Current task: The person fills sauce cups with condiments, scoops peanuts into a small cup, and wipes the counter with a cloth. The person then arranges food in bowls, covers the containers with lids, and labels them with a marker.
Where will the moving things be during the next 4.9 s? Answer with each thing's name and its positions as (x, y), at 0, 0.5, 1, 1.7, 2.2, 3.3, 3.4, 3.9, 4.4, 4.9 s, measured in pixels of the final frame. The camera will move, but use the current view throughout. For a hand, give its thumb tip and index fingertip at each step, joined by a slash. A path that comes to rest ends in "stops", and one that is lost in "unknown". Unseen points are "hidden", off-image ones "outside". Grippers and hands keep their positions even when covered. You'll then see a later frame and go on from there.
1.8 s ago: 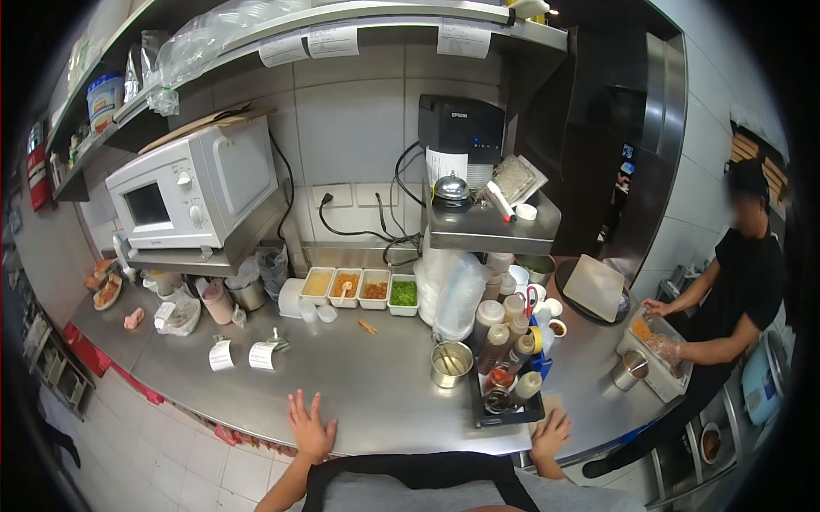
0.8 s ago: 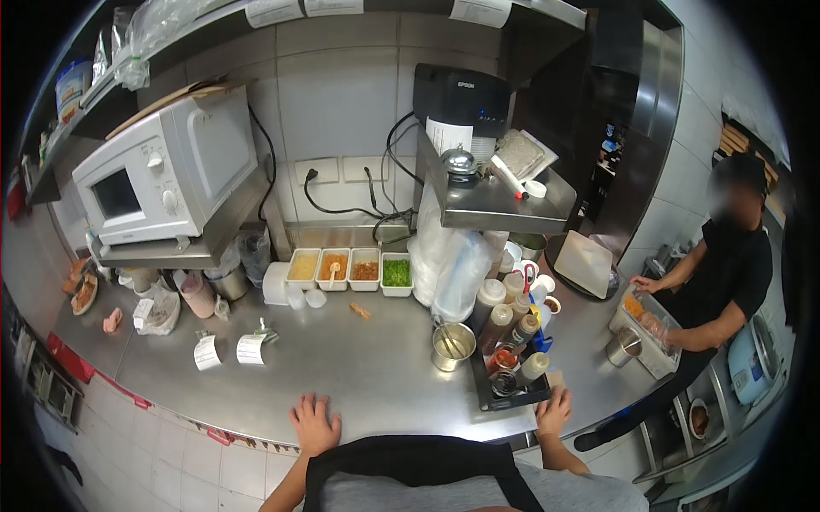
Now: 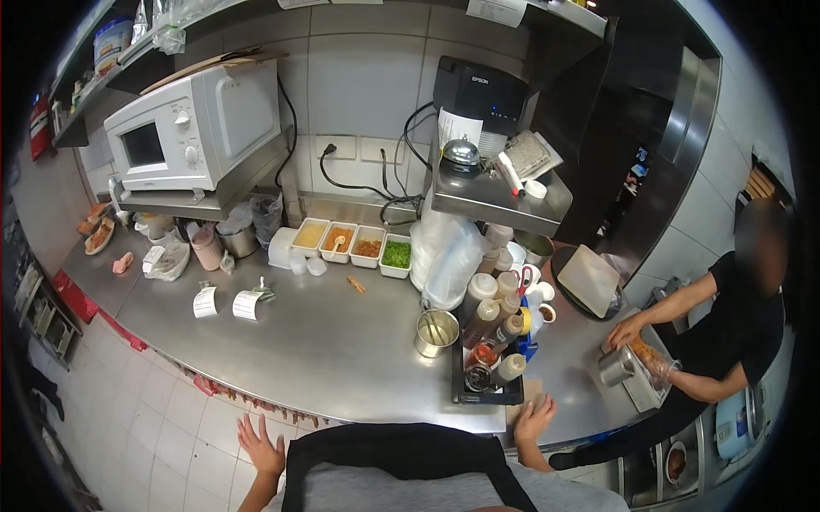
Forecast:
small white cup for peanuts: hidden hidden hidden (556, 295) (547, 288) (622, 273) (624, 289) (243, 312) (159, 324) (139, 289)
left hand: (280, 440)/(261, 419) (301, 491)/(288, 480) (304, 490)/(292, 480) (315, 481)/(304, 471) (330, 489)/(318, 481) (340, 511)/(329, 506) (333, 511)/(325, 503) outside (184, 488)/(182, 483) (123, 422)/(117, 422)
right hand: (531, 404)/(550, 394) (562, 356)/(583, 342) (566, 352)/(585, 338) (559, 348)/(581, 333) (550, 292)/(553, 293) (632, 270)/(639, 272) (634, 279)/(644, 280) (252, 291)/(265, 273) (164, 314)/(163, 308) (144, 284)/(150, 273)

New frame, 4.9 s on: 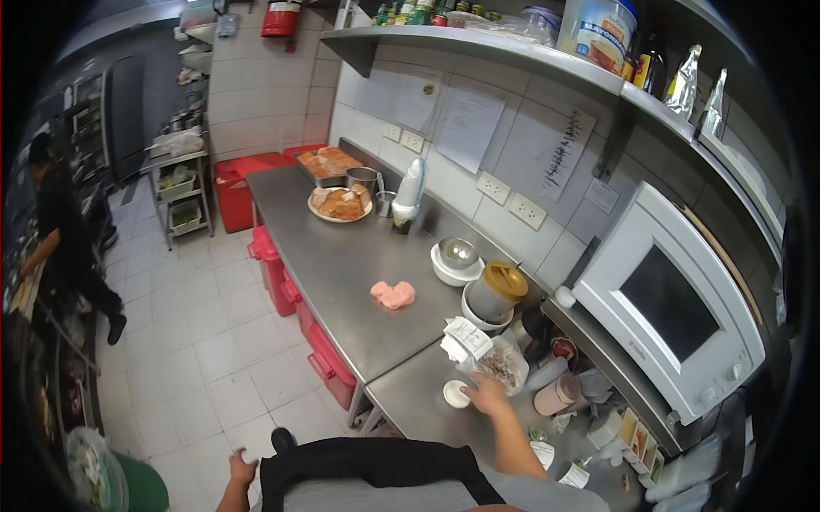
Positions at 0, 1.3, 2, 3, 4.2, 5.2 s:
clear plastic tub of peanuts: hidden (464, 15) hidden (355, 312) (373, 309) (379, 311)
clear round plastic lid: hidden (465, 4) hidden (362, 323) (376, 321) (380, 322)
left hand: (257, 461)/(242, 449) (311, 265)/(314, 249) (312, 155)/(339, 160) (376, 300)/(384, 304) (390, 299)/(395, 303) (403, 314)/(406, 321)
right hand: (464, 388)/(474, 373) (463, 2)/(473, 0) (390, 27)/(396, 24) (375, 289)/(382, 299) (398, 309)/(406, 312) (392, 294)/(400, 296)

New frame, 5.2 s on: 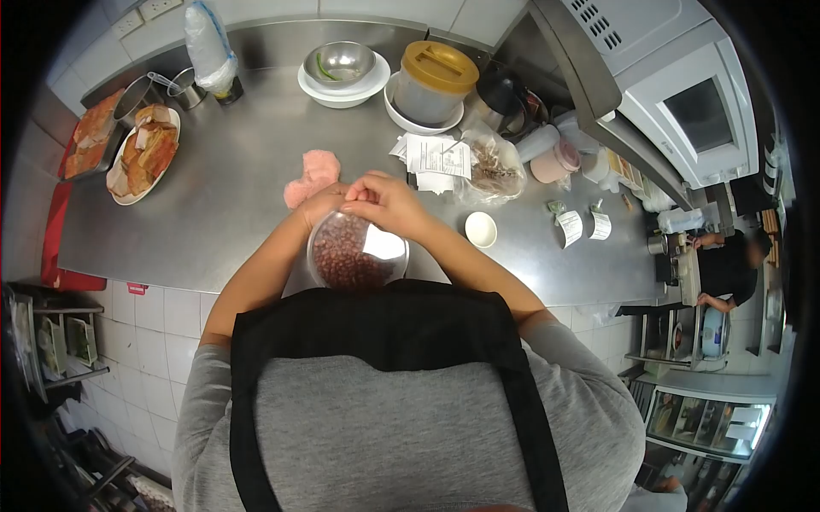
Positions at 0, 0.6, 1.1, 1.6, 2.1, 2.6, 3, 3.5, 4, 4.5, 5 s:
small white cup for peanuts: (480, 229) (480, 229) (480, 229) (480, 229) (480, 229) (480, 230) (393, 186) (362, 199) (385, 195) (479, 232) (480, 232)
clear plastic tub of peanuts: (357, 252) (357, 251) (363, 255) (356, 254) (364, 210) stops
clear round plastic lid: (357, 250) (358, 248) (366, 248) (370, 248) (340, 204) (243, 219) (269, 248) (280, 243) (290, 234) (333, 212) (358, 205)
left hand: (361, 205)/(366, 205) (360, 203)/(370, 207) (369, 214)/(372, 212) (368, 209)/(375, 210) (300, 173)/(320, 162) (228, 224)/(239, 216) (260, 245)/(278, 229) (265, 236)/(282, 248) (258, 237)/(281, 224) (286, 211)/(284, 200) (338, 234)/(342, 227)
right hand: (346, 214)/(356, 204) (356, 208)/(360, 204) (347, 230)/(353, 210) (357, 238)/(361, 219) (364, 211)/(367, 193) (487, 229)/(495, 227) (417, 175)/(419, 169) (374, 190)/(374, 180) (397, 183)/(397, 180) (489, 225)/(490, 222) (477, 203)/(480, 192)

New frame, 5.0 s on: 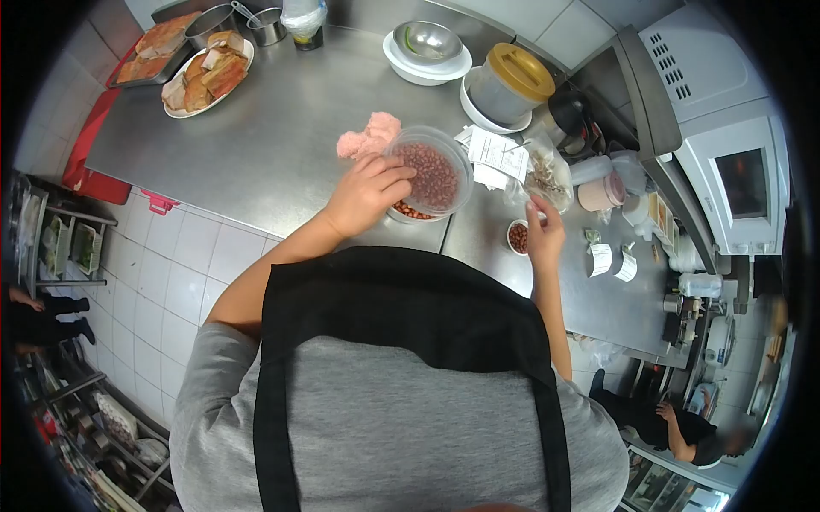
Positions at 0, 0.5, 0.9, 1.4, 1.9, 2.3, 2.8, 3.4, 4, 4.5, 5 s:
small white cup for peanuts: (519, 237) (519, 237) (519, 237) (519, 237) (519, 237) (519, 237) (519, 237) (519, 237) (519, 237) (521, 239) (553, 363)
clear plastic tub of peanuts: (420, 182) (420, 182) (420, 182) (427, 182) (394, 203) (297, 122) hidden hidden hidden hidden hidden
clear round plastic lid: (424, 170) (425, 179) (432, 175) (426, 177) (394, 198) (289, 111) hidden hidden hidden hidden hidden
left hand: (396, 193)/(402, 187) (436, 210)/(439, 137) (440, 210)/(439, 134) (434, 219)/(438, 142) (369, 212)/(360, 185) (222, 118)/(273, 100) (256, 155)/(246, 113) (283, 189)/(266, 150) (285, 186)/(272, 151) (284, 184)/(264, 154) (476, 259)/(488, 228)
right hand: (527, 205)/(533, 197) (452, 148)/(445, 147) (458, 150)/(453, 143) (453, 150)/(445, 158) (448, 189)/(412, 188) (355, 214)/(305, 157) unknown

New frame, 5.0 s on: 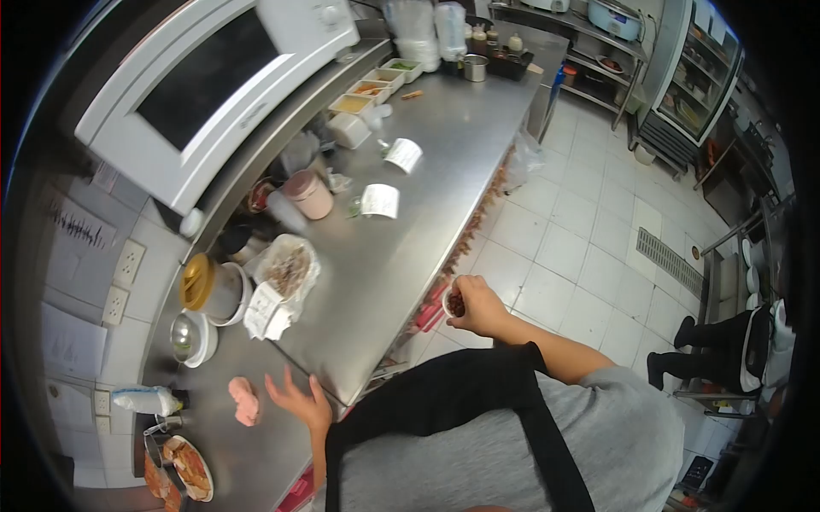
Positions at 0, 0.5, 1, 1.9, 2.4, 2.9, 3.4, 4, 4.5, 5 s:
small white cup for peanuts: (455, 302) (615, 230) (631, 161) (499, 29) (472, 37) (474, 37) (474, 37) (457, 39) stops
small empty white cup: hidden hidden hidden (460, 35) (460, 35) (455, 35) (442, 37) stops
left hand: (312, 380)/(284, 371) (526, 193)/(519, 163) (517, 117)/(503, 100) (489, 99)/(475, 94) stops
right hand: (452, 322)/(457, 292) (608, 242)/(619, 221) (623, 166)/(632, 156) (501, 34)/(499, 25) (473, 39)/(470, 33) (456, 31)/(452, 31) (470, 26)/(472, 29) (460, 32)/(459, 38) (480, 45)/(466, 36) (475, 41)/(467, 28)

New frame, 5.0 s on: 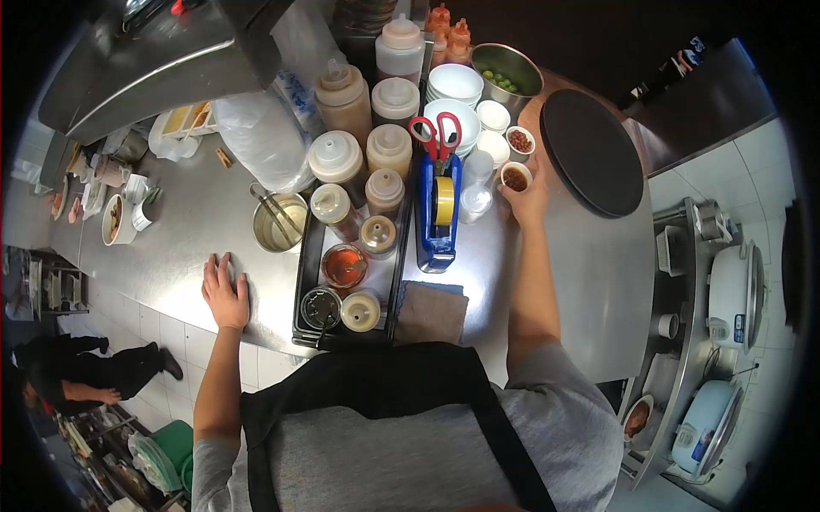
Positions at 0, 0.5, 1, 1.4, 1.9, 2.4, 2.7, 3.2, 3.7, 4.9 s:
white paper bowl of food: (117, 219) (117, 219) (117, 219) (133, 207) (116, 261) (123, 278) (129, 272) (124, 281) (120, 329) (170, 273)
brown folded cloth: (432, 315) (432, 315) (432, 315) (432, 315) (438, 322) (444, 329) (483, 331) (184, 410) (194, 207) (229, 296)
left hand: (240, 277)/(226, 255) (239, 279)/(223, 258) (127, 259)/(123, 265) (115, 209)/(113, 202) (109, 277)/(112, 273) (116, 297)/(120, 298) (119, 290)/(126, 286) (116, 298)/(121, 298) (117, 345)/(120, 349) (141, 256)/(142, 256)
right hand: (502, 188)/(538, 157) (502, 179)/(540, 149) (585, 269)/(623, 265) (514, 368)/(552, 364) (423, 308)/(451, 297) (463, 306)/(459, 288) (504, 340)/(496, 311) (200, 460)/(188, 403) (189, 219)/(189, 192) (218, 294)/(225, 281)

